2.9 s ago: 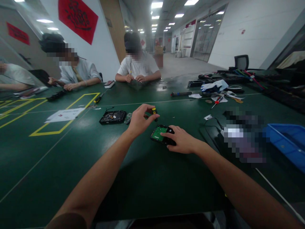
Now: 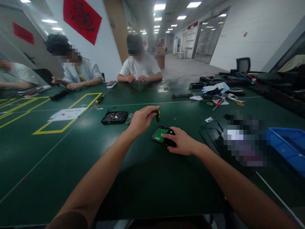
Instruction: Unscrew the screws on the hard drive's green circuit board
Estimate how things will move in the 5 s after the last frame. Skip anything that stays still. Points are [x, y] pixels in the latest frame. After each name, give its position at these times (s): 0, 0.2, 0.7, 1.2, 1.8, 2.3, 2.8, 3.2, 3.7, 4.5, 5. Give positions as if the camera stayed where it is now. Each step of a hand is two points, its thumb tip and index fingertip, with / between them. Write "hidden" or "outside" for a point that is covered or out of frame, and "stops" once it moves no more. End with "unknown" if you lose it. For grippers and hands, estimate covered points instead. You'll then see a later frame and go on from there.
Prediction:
left hand: [154, 113]/[160, 108] [156, 114]/[157, 110] [156, 112]/[155, 112] [155, 112]/[160, 107] [157, 116]/[162, 108] [157, 115]/[161, 108] [160, 117]/[159, 110] [156, 115]/[161, 108] [159, 116]/[160, 109] stops

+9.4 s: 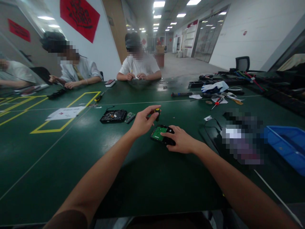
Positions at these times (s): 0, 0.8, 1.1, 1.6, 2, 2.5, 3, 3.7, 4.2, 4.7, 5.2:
left hand: [158, 114]/[160, 106] [161, 115]/[155, 111] [159, 114]/[155, 110] [158, 113]/[156, 106] [157, 115]/[157, 101] [159, 116]/[160, 109] [158, 115]/[160, 105] [157, 115]/[160, 104] [157, 115]/[160, 104] [157, 113]/[160, 105] [158, 115]/[161, 107]

